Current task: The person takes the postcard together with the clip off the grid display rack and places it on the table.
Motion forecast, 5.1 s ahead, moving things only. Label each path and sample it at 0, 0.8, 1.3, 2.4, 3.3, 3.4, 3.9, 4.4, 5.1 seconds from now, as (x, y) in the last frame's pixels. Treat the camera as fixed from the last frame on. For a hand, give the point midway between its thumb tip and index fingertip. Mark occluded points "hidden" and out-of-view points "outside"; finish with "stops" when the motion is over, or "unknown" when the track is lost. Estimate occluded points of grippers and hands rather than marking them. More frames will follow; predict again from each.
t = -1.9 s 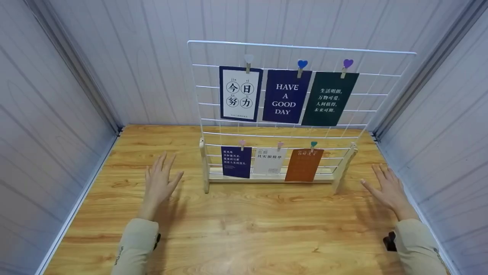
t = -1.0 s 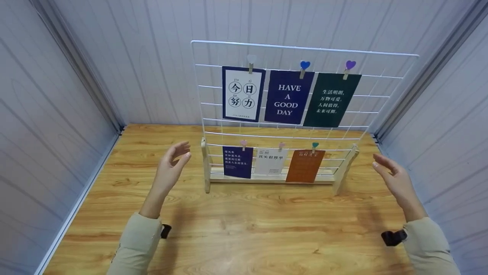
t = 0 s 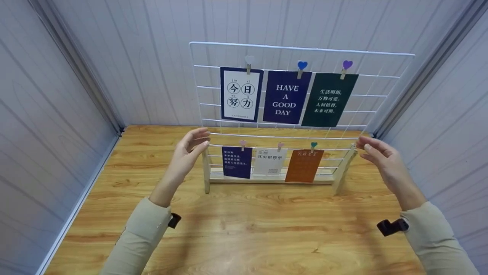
left hand: (205, 134) (209, 123) (215, 117) (216, 106) (219, 100) (219, 100) (218, 100) (220, 100) (224, 105)
right hand: (360, 141) (350, 121) (340, 110) (298, 99) (270, 81) (268, 77) (258, 63) (250, 55) (247, 55)

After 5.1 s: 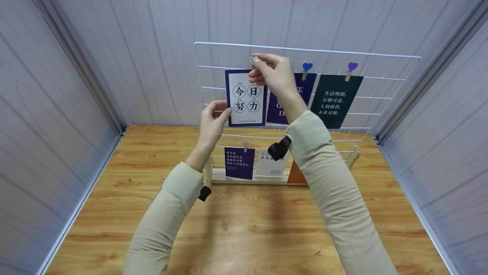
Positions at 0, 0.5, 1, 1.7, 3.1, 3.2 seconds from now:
white postcard with blue border: (247, 98) (247, 99) (247, 99) (247, 99) (245, 115) (245, 117)
wooden clip with white heart: (254, 65) (254, 66) (254, 66) (253, 64) (275, 90) (278, 92)
left hand: (227, 106) (228, 109) (228, 109) (227, 109) (225, 125) (225, 126)
right hand: (252, 56) (250, 57) (252, 57) (249, 54) (273, 83) (277, 85)

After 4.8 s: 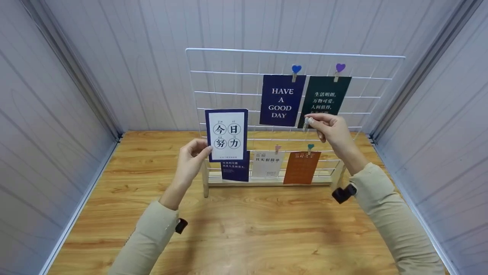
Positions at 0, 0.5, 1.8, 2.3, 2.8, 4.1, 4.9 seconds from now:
white postcard with blue border: (227, 135) (219, 142) (201, 159) (185, 160) (172, 165) (158, 196) (148, 209)
wooden clip with white heart: (307, 123) (318, 134) (343, 159) (356, 169) (370, 179) (387, 202) (392, 212)
left hand: (208, 145) (202, 152) (185, 168) (170, 171) (156, 176) (144, 205) (134, 217)
right hand: (305, 117) (316, 128) (340, 152) (354, 164) (367, 173) (385, 195) (389, 207)

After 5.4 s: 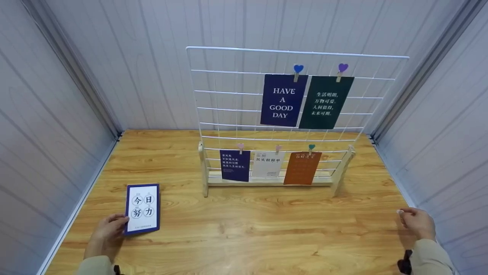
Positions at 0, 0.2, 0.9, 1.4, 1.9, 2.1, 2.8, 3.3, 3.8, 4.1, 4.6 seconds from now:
left hand: (126, 216) (125, 217) (123, 218) (118, 217) (117, 213) (120, 208) (134, 187) (149, 180) (158, 177) (165, 176) (179, 174)
right hand: (398, 209) (399, 209) (395, 209) (395, 211) (394, 213) (396, 212) (397, 201) (398, 197) (397, 193) (394, 189) (377, 184)

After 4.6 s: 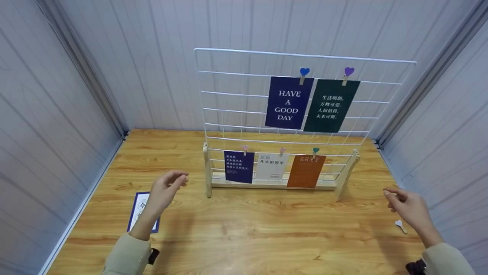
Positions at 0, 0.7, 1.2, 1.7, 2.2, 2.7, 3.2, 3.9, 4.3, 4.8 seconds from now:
left hand: (184, 174) (205, 174) (215, 174) (225, 173) (237, 172) (246, 166) (255, 163) (265, 150) (267, 142) (266, 130)
right hand: (382, 189) (358, 183) (345, 177) (335, 171) (328, 166) (319, 157) (310, 152) (302, 135) (303, 125) (305, 112)

